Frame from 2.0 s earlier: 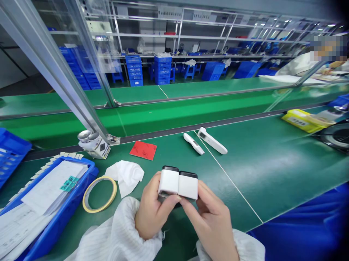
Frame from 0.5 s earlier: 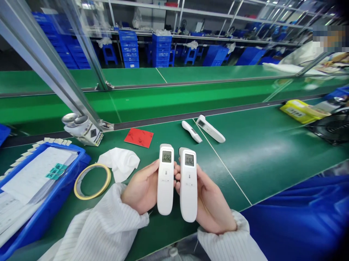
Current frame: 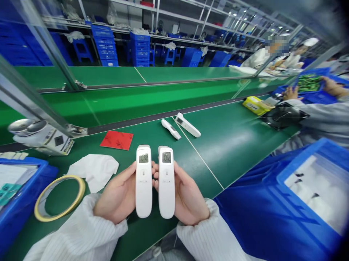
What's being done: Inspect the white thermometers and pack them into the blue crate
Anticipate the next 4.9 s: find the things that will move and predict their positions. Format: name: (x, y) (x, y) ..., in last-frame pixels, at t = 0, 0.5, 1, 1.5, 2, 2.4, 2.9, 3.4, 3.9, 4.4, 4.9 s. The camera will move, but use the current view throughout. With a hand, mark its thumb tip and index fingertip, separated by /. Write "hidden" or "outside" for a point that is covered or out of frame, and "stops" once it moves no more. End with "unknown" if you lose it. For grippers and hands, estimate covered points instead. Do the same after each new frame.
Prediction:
white infrared thermometer with black tip: (144, 181) (144, 180) (141, 181) (142, 180) (138, 183) (141, 179) (140, 179) (136, 182) (139, 185) (138, 176) (138, 178)
white infrared thermometer with black tip: (166, 181) (166, 182) (167, 181) (163, 180) (163, 183) (166, 177) (164, 176) (159, 179) (161, 190) (161, 172) (162, 178)
left hand: (142, 160)/(158, 163) (142, 160)/(157, 164) (138, 158)/(148, 167) (139, 159)/(148, 158) (135, 158)/(149, 166) (133, 157)/(154, 164) (131, 157)/(152, 165) (132, 158)/(147, 173) (139, 161)/(150, 170) (137, 161)/(143, 162) (139, 162)/(139, 152)
right hand: (172, 158)/(155, 161) (172, 159)/(155, 161) (175, 158)/(155, 172) (165, 168)/(154, 166) (166, 169)/(155, 170) (175, 163)/(160, 160) (180, 160)/(157, 156) (156, 186)/(170, 150) (159, 182)/(165, 152) (163, 159)/(154, 160) (161, 172)/(161, 154)

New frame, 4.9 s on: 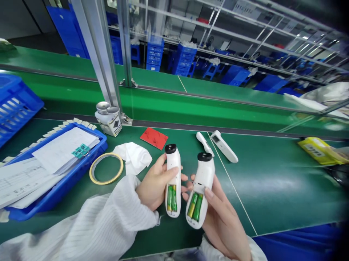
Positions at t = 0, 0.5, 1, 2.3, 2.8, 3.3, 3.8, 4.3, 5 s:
white infrared thermometer with black tip: (173, 181) (179, 174) (158, 155) hidden outside hidden hidden hidden hidden
white infrared thermometer with black tip: (201, 190) (214, 206) (231, 188) hidden hidden hidden hidden hidden hidden
small white oval thermometer: (204, 143) (204, 143) (204, 143) (204, 143) (204, 143) (204, 143) (190, 156) (191, 171) (203, 186)
left hand: (179, 166)/(177, 156) (187, 180)/(178, 152) (156, 144)/(155, 140) unknown
right hand: (203, 184)/(202, 166) (222, 191)/(206, 180) (242, 191)/(251, 175) outside outside (269, 187)/(272, 173) (195, 157)/(192, 149) (217, 161)/(208, 155) (235, 174)/(226, 164)

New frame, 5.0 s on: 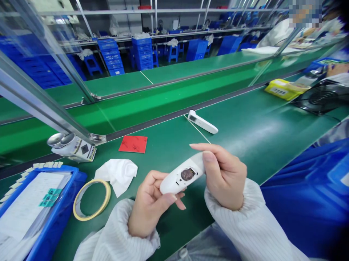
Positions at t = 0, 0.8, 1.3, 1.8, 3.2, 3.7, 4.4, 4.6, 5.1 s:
small white oval thermometer: (184, 175) (181, 182) (179, 188) (181, 189) (173, 197) (170, 194) (168, 192) (168, 195) (171, 195)
left hand: (176, 192)/(173, 181) (188, 204)/(183, 173) (187, 206)/(178, 176) (184, 201)/(180, 179) (173, 180)/(177, 169) (171, 178)/(178, 169) (168, 173)/(177, 168) (169, 175)/(182, 173) (167, 174)/(184, 180)
right hand: (203, 152)/(192, 147) (195, 160)/(183, 154) (189, 163)/(177, 158) (189, 167)/(179, 162) (181, 175)/(168, 168) (173, 182)/(168, 169) (174, 169)/(166, 164) (179, 162)/(169, 169) (181, 164)/(171, 165)

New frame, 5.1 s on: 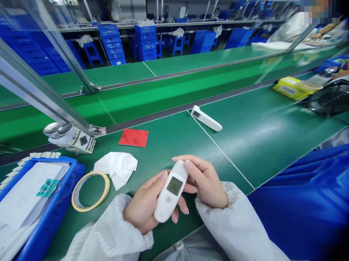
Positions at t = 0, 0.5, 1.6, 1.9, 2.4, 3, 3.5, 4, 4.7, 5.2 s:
small white oval thermometer: (171, 191) (174, 186) (175, 172) (176, 174) (177, 173) (181, 172) (185, 175) (184, 173) (177, 179) (178, 182)
left hand: (168, 170)/(186, 177) (168, 171)/(187, 171) (163, 168)/(181, 179) (164, 168)/(185, 187) (176, 180)/(189, 180) (163, 169)/(191, 178) (169, 176)/(192, 172) (181, 189)/(188, 197) (162, 184)/(184, 184) (166, 193)/(189, 185)
right hand: (184, 160)/(173, 161) (185, 152)/(177, 158) (184, 174)/(179, 142) (197, 149)/(185, 137) (191, 151)/(183, 141) (194, 149)/(187, 140) (196, 148)/(188, 139) (195, 146)/(185, 136) (188, 142)/(175, 130) (191, 143)/(179, 129)

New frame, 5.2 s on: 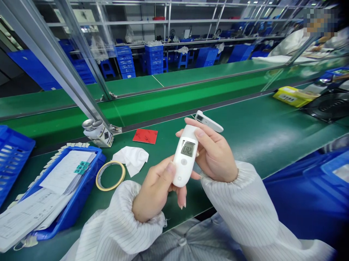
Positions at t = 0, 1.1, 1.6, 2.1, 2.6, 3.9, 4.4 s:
small white oval thermometer: (185, 156) (189, 157) (182, 157) (181, 158) (144, 140) (38, 148) (57, 141)
white wiping cloth: (131, 159) (131, 159) (131, 159) (131, 159) (131, 159) (87, 127) hidden
left hand: (177, 161)/(193, 160) (194, 179)/(197, 177) (176, 160)/(190, 174) (167, 154)/(194, 172) (136, 139)/(151, 140) (28, 151)/(41, 138) (49, 142)/(63, 132)
right hand: (195, 128)/(186, 119) (194, 130)/(184, 121) (188, 132)/(179, 124) (188, 132)/(179, 125) (170, 134)/(163, 126) (88, 123)/(91, 127) (86, 125)/(94, 131)

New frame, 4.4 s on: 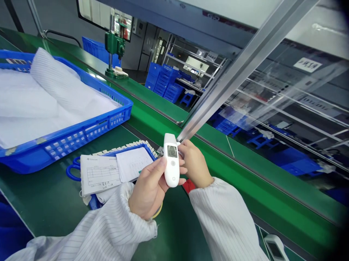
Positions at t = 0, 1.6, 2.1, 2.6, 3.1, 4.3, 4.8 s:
small white oval thermometer: (171, 160) (195, 185) (197, 189) (199, 191) (204, 203) outside (222, 257)
white wiping cloth: hidden (213, 254) (192, 221) (202, 221) (203, 238) (211, 231) (211, 231)
left hand: (167, 156)/(181, 158) (193, 183)/(208, 193) (196, 188)/(210, 195) (195, 190)/(210, 199) (197, 195)/(215, 209) (215, 237)/outside (215, 246)/outside
right hand: (178, 150)/(177, 158) (234, 248)/(220, 241) (190, 222)/(185, 215) (200, 228)/(199, 211) (205, 237)/(203, 220) (243, 244)/(233, 218) (247, 244)/(236, 219)

